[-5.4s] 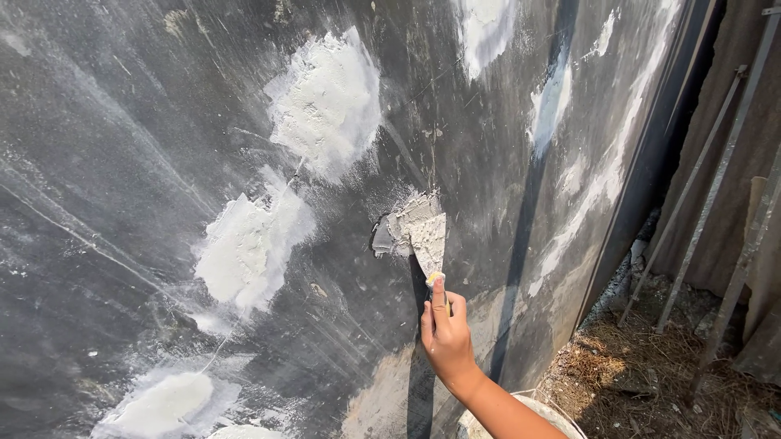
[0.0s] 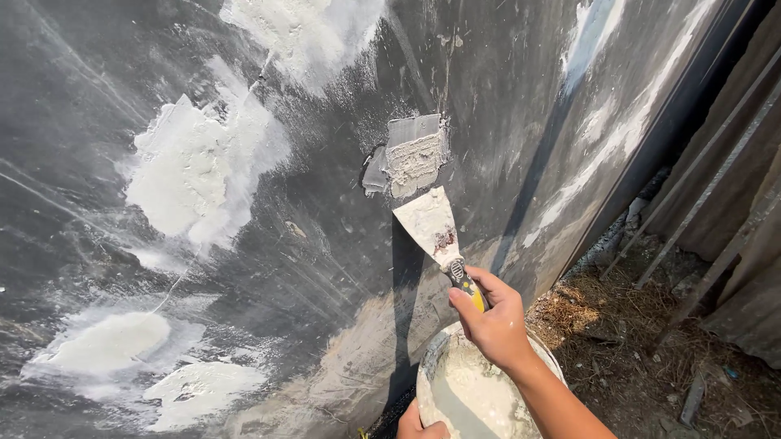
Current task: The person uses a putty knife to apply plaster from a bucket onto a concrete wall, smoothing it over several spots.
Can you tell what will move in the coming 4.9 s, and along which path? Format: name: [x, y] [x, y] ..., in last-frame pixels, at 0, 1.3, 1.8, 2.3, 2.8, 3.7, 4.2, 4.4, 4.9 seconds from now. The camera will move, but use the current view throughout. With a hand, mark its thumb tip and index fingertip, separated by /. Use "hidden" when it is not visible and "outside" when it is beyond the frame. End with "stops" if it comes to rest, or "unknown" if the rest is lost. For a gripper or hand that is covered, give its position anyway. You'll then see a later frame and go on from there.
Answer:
putty knife with yellow and black handle: [447, 252] [408, 230] [438, 235] [423, 235] [403, 228] [384, 238] [402, 214] [408, 223] [417, 211]
plaster-caked white bucket: hidden [462, 294] [472, 325] [479, 339] [475, 356] [475, 351] [465, 362] [461, 362] [469, 359]
right hand: [453, 292]/[450, 273] [423, 279]/[432, 244] [445, 284]/[460, 244] [428, 291]/[446, 244] [406, 283]/[420, 242] [407, 301]/[390, 257] [438, 264]/[404, 226] [444, 265]/[414, 232] [455, 234]/[420, 220]

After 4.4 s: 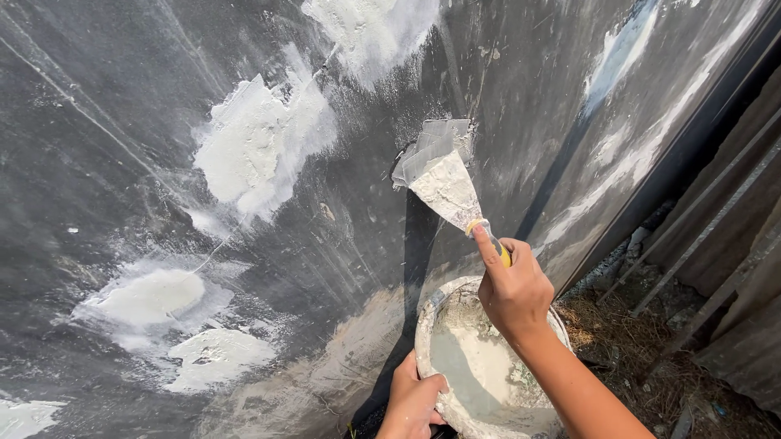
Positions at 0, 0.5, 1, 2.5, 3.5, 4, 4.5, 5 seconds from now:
putty knife with yellow and black handle: [469, 219] [477, 210] [508, 187] [429, 230] [431, 229] [426, 237] [429, 238] [462, 262]
plaster-caked white bucket: [492, 362] [497, 362] [498, 366] [485, 379] [479, 378] [478, 379] [470, 374] [480, 368]
left hand: [443, 384]/[438, 347] [442, 387]/[437, 349] [443, 389]/[439, 353] [435, 403]/[431, 371] [427, 405]/[424, 368] [422, 407]/[424, 375] [425, 401]/[423, 370] [436, 392]/[431, 360]
right hand: [495, 262]/[477, 226] [508, 235]/[483, 216] [515, 222]/[510, 196] [405, 274]/[432, 240] [409, 270]/[434, 235] [405, 276]/[429, 242] [414, 279]/[433, 243] [466, 302]/[469, 264]

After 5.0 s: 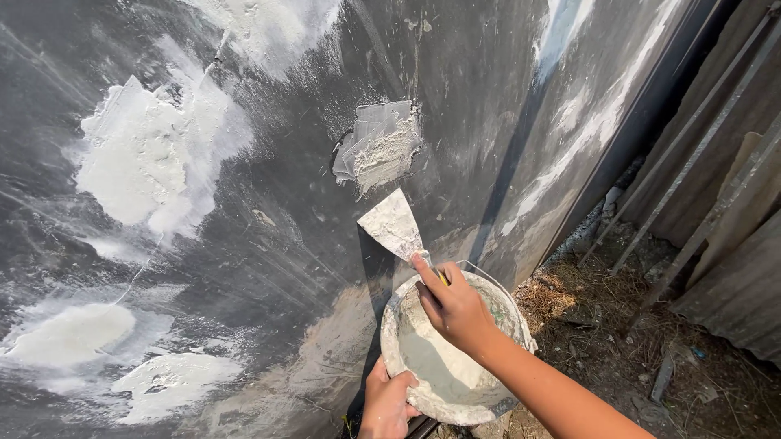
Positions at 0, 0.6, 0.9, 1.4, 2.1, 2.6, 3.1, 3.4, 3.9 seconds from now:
putty knife with yellow and black handle: [412, 250] [459, 250] [486, 297] [502, 360] [517, 416] outside outside outside outside
plaster-caked white bucket: [455, 348] [463, 319] [467, 338] [464, 371] [479, 423] outside outside outside outside
left hand: [414, 380]/[407, 348] [425, 373]/[410, 337] [429, 398]/[411, 355] [417, 421]/[409, 380] outside/[429, 423] outside outside outside outside
right hand: [423, 289]/[418, 251] [488, 286]/[484, 247] [519, 321]/[513, 292] [517, 358]/[517, 341] [525, 430]/[535, 407] outside/[534, 437] outside outside outside

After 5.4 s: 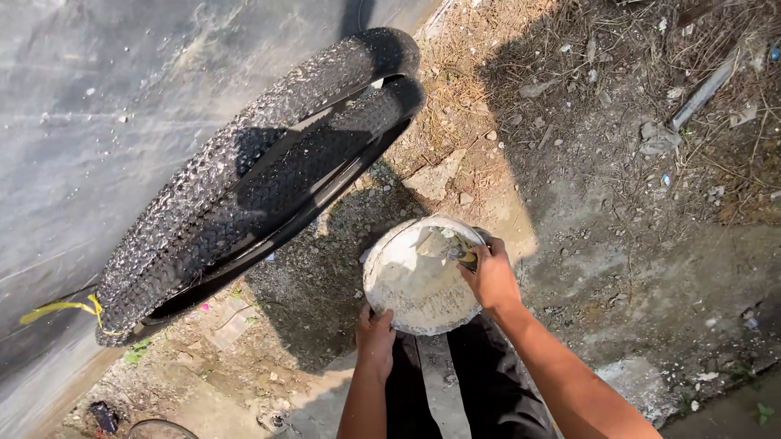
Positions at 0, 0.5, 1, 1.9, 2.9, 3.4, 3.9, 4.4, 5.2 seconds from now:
putty knife with yellow and black handle: [454, 251] [423, 224] [415, 233] [395, 242] [338, 290] [315, 344] [198, 378] [132, 387] [191, 396]
plaster-caked white bucket: [426, 276] [405, 247] [397, 232] [391, 224] [347, 225] [336, 259] [249, 266] [160, 290] [223, 274]
left hand: [391, 313]/[371, 303] [380, 293]/[365, 279] [388, 274]/[379, 271] [387, 271]/[380, 267] [344, 309]/[328, 290] [329, 337]/[312, 310] [255, 367]/[240, 324] [204, 410]/[185, 352] [229, 377]/[214, 329]
right hand: [460, 268]/[474, 252] [431, 234]/[443, 217] [425, 239]/[436, 225] [411, 256]/[412, 241] [361, 310]/[380, 291] [358, 376]/[372, 349] [246, 405]/[272, 375] [194, 427]/[224, 374] [235, 431]/[268, 401]

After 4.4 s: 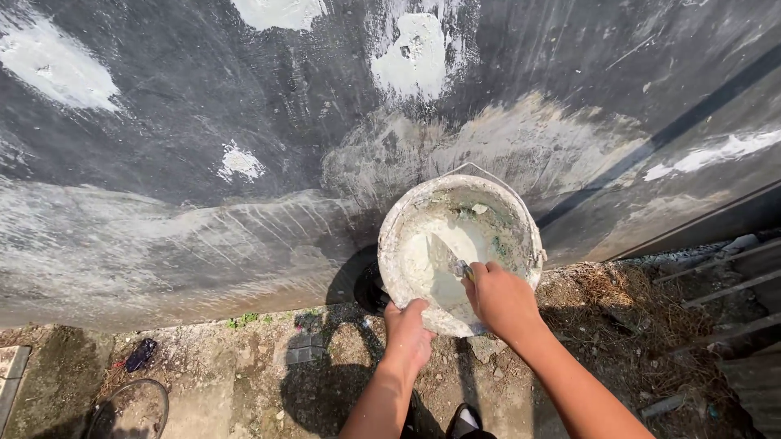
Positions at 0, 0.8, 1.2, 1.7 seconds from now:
putty knife with yellow and black handle: [456, 265] [455, 281] [482, 265] [451, 281]
right hand: [466, 282]/[479, 276] [462, 297]/[473, 297] [487, 287]/[494, 274] [454, 285]/[464, 289]

